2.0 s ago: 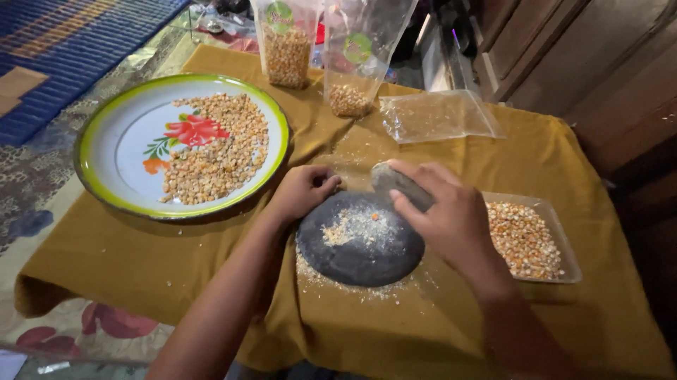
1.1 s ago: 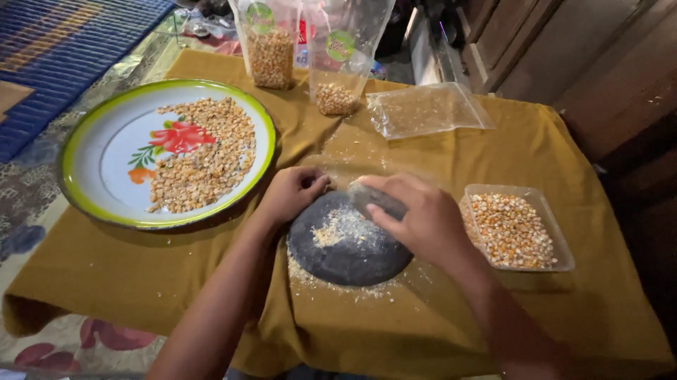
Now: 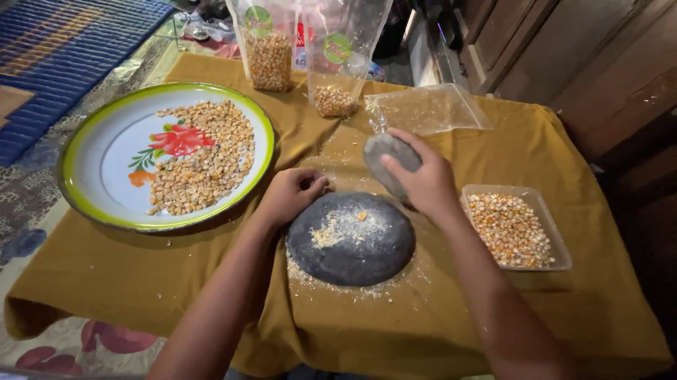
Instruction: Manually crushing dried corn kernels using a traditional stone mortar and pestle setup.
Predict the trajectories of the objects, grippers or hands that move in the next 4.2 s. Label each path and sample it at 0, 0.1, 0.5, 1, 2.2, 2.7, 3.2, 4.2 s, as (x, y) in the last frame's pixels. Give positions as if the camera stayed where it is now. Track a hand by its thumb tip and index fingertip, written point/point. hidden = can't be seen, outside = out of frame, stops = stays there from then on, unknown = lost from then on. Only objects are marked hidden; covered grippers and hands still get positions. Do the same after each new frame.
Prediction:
left hand: (330, 181)/(328, 187) (330, 180)/(327, 185) (335, 186)/(339, 183) (359, 223)/(359, 220) (159, 175)/(154, 174) (380, 222)/(383, 211) (524, 253)/(519, 253) (512, 246)/(512, 253)

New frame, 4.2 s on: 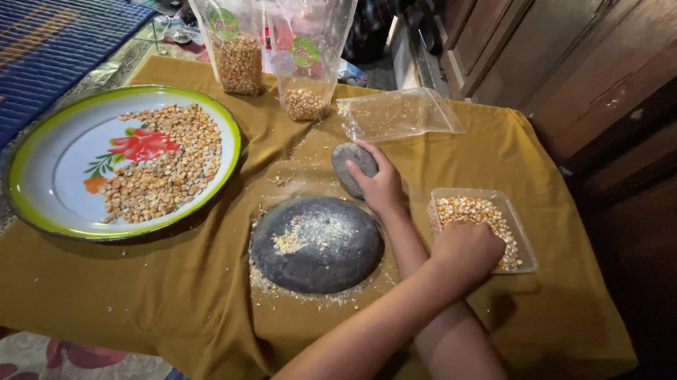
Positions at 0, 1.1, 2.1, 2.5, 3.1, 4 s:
left hand: (482, 250)/(482, 257) (382, 236)/(382, 235) (319, 238)/(314, 235) (311, 221)/(321, 215) (339, 244)/(340, 235) (338, 232)/(333, 226)

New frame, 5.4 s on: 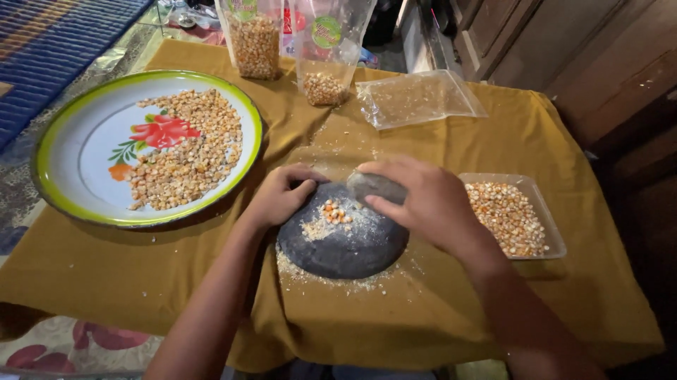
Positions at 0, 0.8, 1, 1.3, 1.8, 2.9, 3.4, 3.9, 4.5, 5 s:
small grey oval pounding stone: (377, 190) (367, 195) (367, 191) (371, 196) (370, 193) (385, 189) (381, 193) (373, 197) (363, 204) (365, 203)
right hand: (366, 201)/(361, 173) (358, 206)/(351, 178) (359, 205)/(352, 177) (364, 206)/(355, 180) (361, 204)/(353, 177) (380, 195)/(370, 161) (368, 205)/(360, 176) (365, 206)/(356, 183) (356, 214)/(352, 193) (360, 211)/(346, 189)

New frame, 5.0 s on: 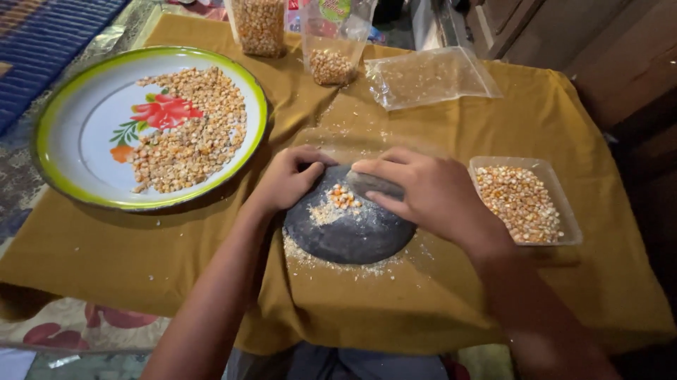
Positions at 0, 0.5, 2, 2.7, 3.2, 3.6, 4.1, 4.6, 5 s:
small grey oval pounding stone: (376, 187) (383, 181) (394, 136) (393, 139) stops
left hand: (322, 164)/(337, 165) (323, 163)/(338, 165) (323, 168)/(337, 163) (367, 200)/(361, 201) (374, 199)/(370, 199) (376, 197)/(371, 197) (367, 197)/(371, 199) (164, 166)/(174, 167) (161, 176)/(152, 181)
right hand: (370, 195)/(355, 172) (376, 190)/(367, 160) (386, 133)/(393, 107) (386, 134)/(392, 110) (384, 134)/(390, 110) (383, 135)/(390, 110) (383, 137)/(389, 112) (388, 132)/(390, 113) (388, 132)/(390, 113)

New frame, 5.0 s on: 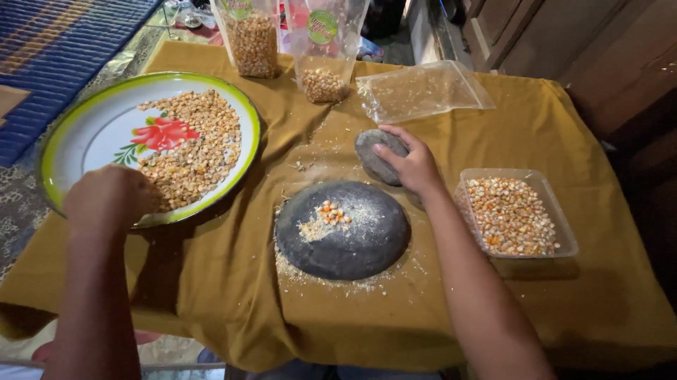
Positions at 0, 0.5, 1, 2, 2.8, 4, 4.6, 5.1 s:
small grey oval pounding stone: (381, 156) (380, 156) (380, 156) (379, 159) (376, 210) (383, 215) (387, 212) (378, 203)
left hand: (157, 196)/(150, 201) (300, 212)/(305, 216) (349, 229)/(343, 224) (311, 172)/(315, 172) stops
right hand: (377, 147)/(379, 129) (372, 150)/(379, 127) (373, 152)/(378, 128) (369, 158)/(376, 132) (367, 217)/(365, 196) (376, 221)/(366, 195) (380, 220)/(370, 193) (372, 212)/(361, 185)

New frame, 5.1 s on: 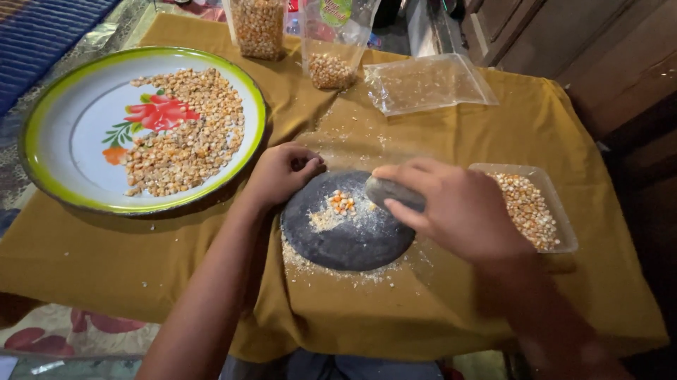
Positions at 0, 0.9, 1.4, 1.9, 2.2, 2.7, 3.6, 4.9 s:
small grey oval pounding stone: (395, 195) (397, 190) (402, 139) stops
left hand: (322, 163)/(324, 166) (321, 164)/(324, 167) (321, 163)/(324, 162) (361, 210)/(366, 206) (367, 212)/(364, 213) (366, 212)/(360, 210) (364, 222)/(355, 219) (172, 148)/(179, 133)
right hand: (388, 203)/(377, 175) (395, 199)/(378, 167) (395, 132)/(405, 109) (397, 136)/(409, 114) (397, 137)/(407, 115) stops

